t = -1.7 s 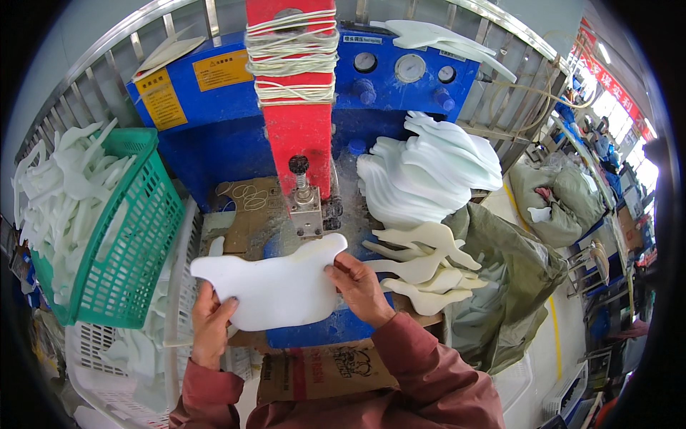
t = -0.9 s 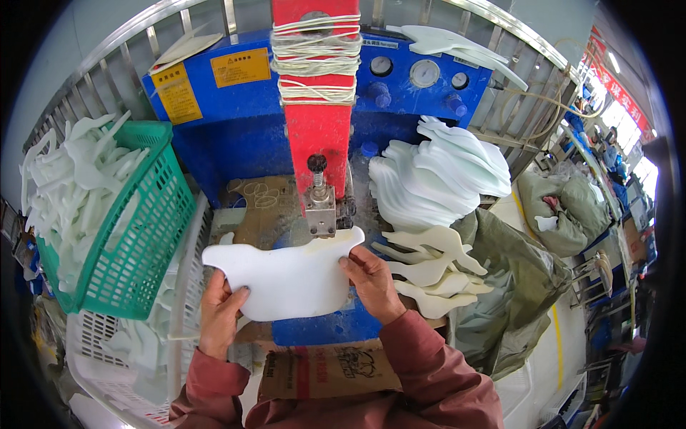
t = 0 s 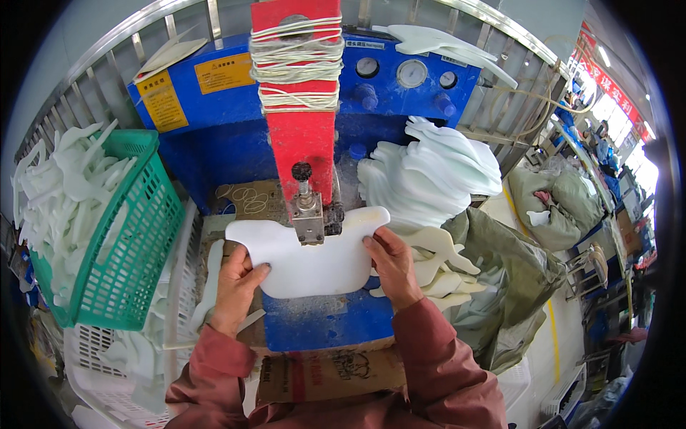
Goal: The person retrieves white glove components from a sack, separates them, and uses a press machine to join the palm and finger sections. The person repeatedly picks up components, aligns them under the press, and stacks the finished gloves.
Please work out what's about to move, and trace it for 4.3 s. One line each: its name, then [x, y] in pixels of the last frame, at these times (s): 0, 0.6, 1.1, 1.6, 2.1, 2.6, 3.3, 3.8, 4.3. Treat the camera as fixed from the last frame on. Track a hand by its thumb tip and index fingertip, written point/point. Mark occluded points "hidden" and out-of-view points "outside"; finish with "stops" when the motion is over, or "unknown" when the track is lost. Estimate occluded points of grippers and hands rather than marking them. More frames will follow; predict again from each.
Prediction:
wide white foam panel: [312, 261] [317, 272] [337, 277] [357, 285] [375, 291] [371, 308] [342, 343] [340, 337] [339, 337]
curved cream foam strip: [187, 346] [187, 346] [187, 346] [187, 346] [187, 346] [187, 346] [229, 328] [320, 378] [323, 352]
left hand: [266, 267]/[262, 239] [272, 278]/[269, 249] [292, 281]/[288, 251] [312, 288]/[310, 259] [330, 292]/[329, 263] [324, 310]/[324, 286] [220, 345]/[219, 327] [331, 381]/[342, 363] [305, 372]/[315, 359]
right hand: [365, 240]/[358, 234] [373, 252]/[365, 242] [396, 259]/[386, 249] [413, 269]/[406, 255] [430, 277]/[424, 265] [424, 299]/[419, 288] [394, 333]/[401, 336] [355, 388]/[343, 370] [349, 385]/[336, 363]

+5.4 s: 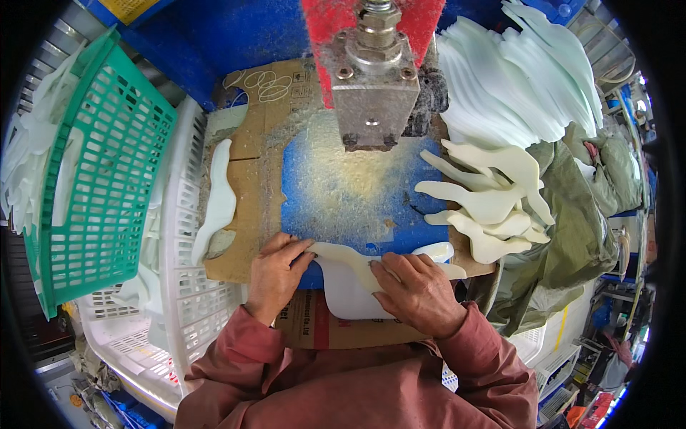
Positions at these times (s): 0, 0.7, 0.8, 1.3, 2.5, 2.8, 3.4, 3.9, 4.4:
wide white foam panel: [354, 295] [353, 296] [353, 296] [351, 288] [344, 277] [343, 274] [332, 273] [347, 285] [349, 289]
curved cream foam strip: [363, 267] [364, 263] [363, 263] [359, 266] [359, 267] [354, 267] [346, 265] [366, 271] [365, 263]
left hand: [310, 256]/[308, 241] [308, 252]/[305, 243] [307, 251]/[305, 243] [301, 246]/[298, 237] [328, 1]/[291, 7] outside/[272, 13] outside/[243, 16] [312, 210]/[308, 192] [324, 252]/[330, 233]
right hand: [384, 296]/[377, 266] [380, 290]/[374, 262] [380, 289]/[373, 262] [373, 276]/[373, 271] [360, 265]/[363, 262] [352, 261]/[359, 260] [351, 263]/[353, 258] [369, 271]/[369, 266] [365, 276]/[365, 269]

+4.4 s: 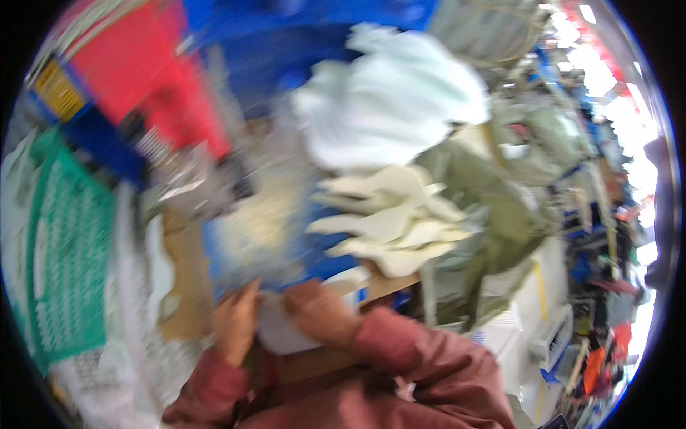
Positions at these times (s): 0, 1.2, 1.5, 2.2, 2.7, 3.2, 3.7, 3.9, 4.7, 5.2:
wide white foam panel: [287, 327] [320, 324] [324, 323] [338, 319] [341, 316] [343, 315] [344, 316] [342, 315] [328, 312] [299, 328]
curved cream foam strip: [277, 300] [314, 299] [318, 298] [284, 303] [281, 302] [283, 303] [283, 303] [282, 304] [287, 289] [295, 302]
left hand: [255, 299]/[255, 281] [304, 312]/[299, 286] [304, 312]/[306, 291] [325, 309]/[332, 290] [323, 307]/[331, 292] [326, 309]/[332, 291] [327, 307]/[333, 289] [328, 307]/[334, 291] [336, 304]/[343, 291] [232, 302]/[225, 282]
right hand: [294, 313]/[293, 307] [346, 287]/[343, 278] [345, 286]/[341, 277] [363, 290]/[363, 278] [356, 293]/[359, 280] [364, 281]/[366, 275] [366, 278]/[369, 273] [367, 277]/[372, 274] [353, 281]/[358, 265] [338, 304]/[337, 285]

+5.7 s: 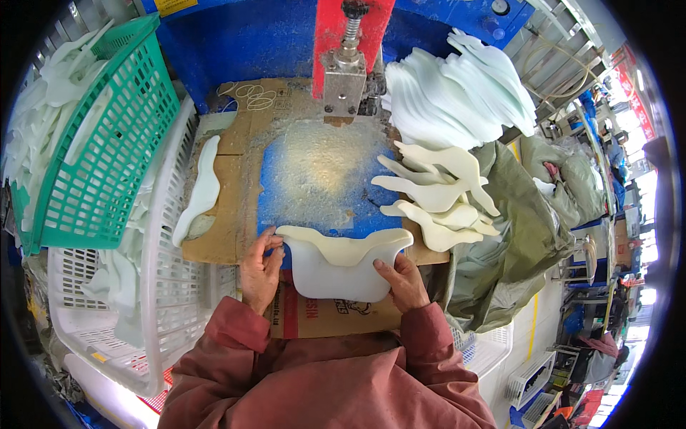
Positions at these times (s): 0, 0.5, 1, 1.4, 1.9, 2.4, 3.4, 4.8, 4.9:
wide white foam panel: [340, 276] [341, 274] [343, 275] [322, 270] [330, 255] [330, 240] [337, 216] [320, 290] [321, 295]
curved cream foam strip: [343, 250] [339, 248] [343, 250] [328, 243] [328, 238] [310, 231] [275, 202] [321, 270] [322, 275]
left hand: [278, 251]/[272, 228] [278, 255]/[275, 232] [278, 251]/[275, 228] [280, 252]/[276, 228] [283, 255]/[279, 230] [284, 256]/[280, 235] [284, 257]/[283, 239] [239, 273]/[239, 243] [245, 279]/[246, 247]
right hand: [381, 259]/[375, 249] [378, 254]/[369, 246] [398, 267]/[410, 243] [341, 282]/[320, 259] [357, 260]/[336, 246] [354, 238]/[337, 230] [352, 213]/[350, 205] [383, 272]/[390, 242] [386, 270]/[382, 238]

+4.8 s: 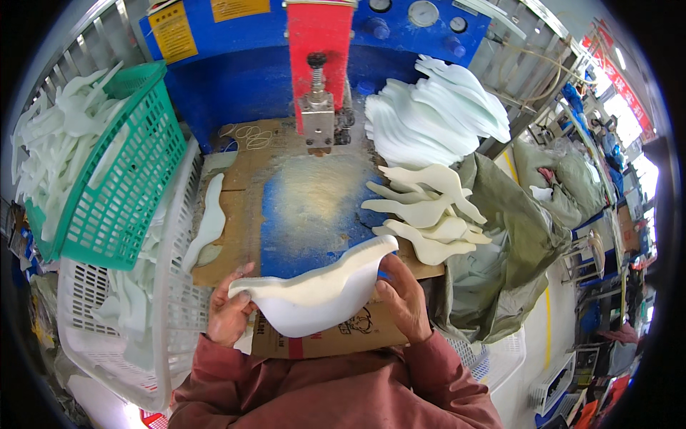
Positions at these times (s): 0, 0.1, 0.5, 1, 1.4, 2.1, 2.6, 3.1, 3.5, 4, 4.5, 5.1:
wide white foam panel: [319, 307] [319, 311] [329, 317] [333, 323] [337, 324] [355, 312] [202, 323] hidden hidden hidden hidden hidden
curved cream foam strip: [319, 287] [321, 293] [326, 300] [333, 310] [345, 310] [352, 307] [190, 307] hidden hidden hidden hidden hidden
left hand: [245, 294]/[244, 267] [250, 299]/[250, 270] [264, 309]/[264, 279] [265, 325]/[261, 279] [325, 335]/[324, 302] [323, 331]/[321, 301] [159, 372]/[155, 338] unknown
right hand: [377, 286]/[383, 259] [379, 283]/[375, 256] [377, 287]/[370, 274] [378, 297]/[373, 287] [359, 317]/[350, 303] [378, 282]/[370, 275] [358, 293]/[349, 274] [427, 268]/[436, 245] [448, 247]/[452, 230] [514, 151]/[515, 138] [460, 101]/[462, 88] [475, 105]/[477, 90]

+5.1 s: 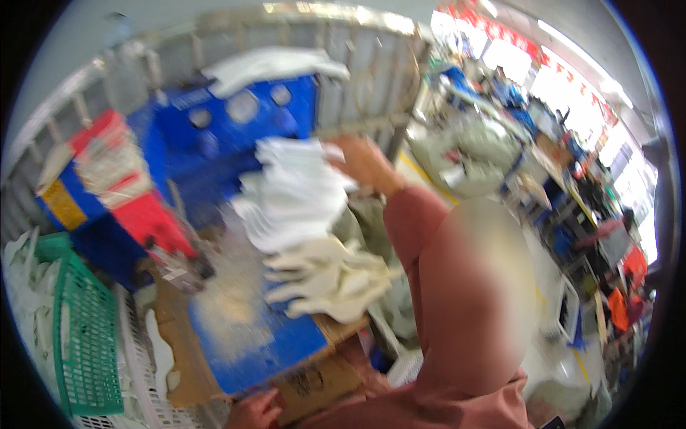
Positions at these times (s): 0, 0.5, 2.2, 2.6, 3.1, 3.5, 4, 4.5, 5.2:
wide white foam panel: hidden [408, 314] [297, 375] [253, 360] [238, 370] [202, 358] [194, 350] [199, 340] [224, 318]
left hand: [280, 412]/[275, 393] [289, 409]/[285, 389] [233, 377]/[250, 360] [225, 380]/[213, 362] [191, 382]/[185, 363] [173, 377]/[155, 354] [162, 367]/[146, 344] [166, 356]/[150, 330] [184, 333]/[175, 311]
right hand: [329, 162]/[328, 144] [414, 310]/[412, 305] [352, 355]/[337, 360] [290, 334]/[284, 311] [256, 333]/[251, 330] [223, 320]/[217, 313] [217, 312]/[207, 305] [226, 304]/[217, 293] [254, 284]/[246, 275]

